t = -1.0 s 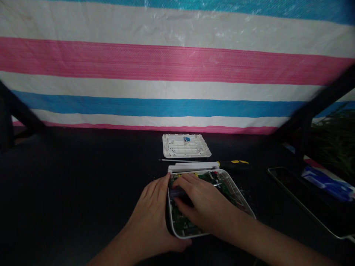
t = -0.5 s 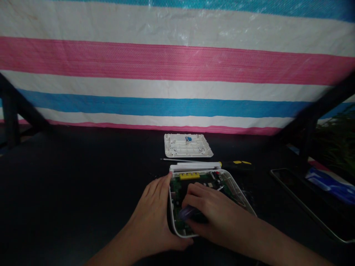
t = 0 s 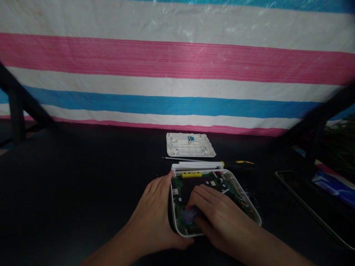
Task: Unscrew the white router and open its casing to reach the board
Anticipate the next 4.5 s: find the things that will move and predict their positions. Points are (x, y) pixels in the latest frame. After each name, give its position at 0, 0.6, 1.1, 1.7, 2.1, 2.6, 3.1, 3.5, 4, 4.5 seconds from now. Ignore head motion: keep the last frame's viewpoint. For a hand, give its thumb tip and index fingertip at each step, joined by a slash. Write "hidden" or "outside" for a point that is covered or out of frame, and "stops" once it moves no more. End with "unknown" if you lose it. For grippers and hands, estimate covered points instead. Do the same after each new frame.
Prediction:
small purple cleaning brush: (190, 214) (185, 215) (191, 217) (188, 215) (185, 216) (196, 212) (188, 217) (187, 216) (182, 220) (257, 191)
left hand: (185, 236)/(182, 174) (185, 236)/(181, 172) (188, 238)/(179, 171) (188, 235)/(185, 177) (186, 243)/(182, 173) (178, 215)/(184, 175) (182, 238)/(186, 178) (185, 240)/(184, 177) (185, 238)/(180, 174) (177, 230)/(185, 174)
right hand: (195, 212)/(188, 215) (193, 214)/(187, 215) (202, 214)/(191, 215) (201, 214)/(187, 211) (194, 215)/(189, 216) (197, 213)/(189, 204) (187, 223)/(183, 218) (191, 215)/(185, 216) (187, 219)/(181, 214) (251, 197)/(241, 193)

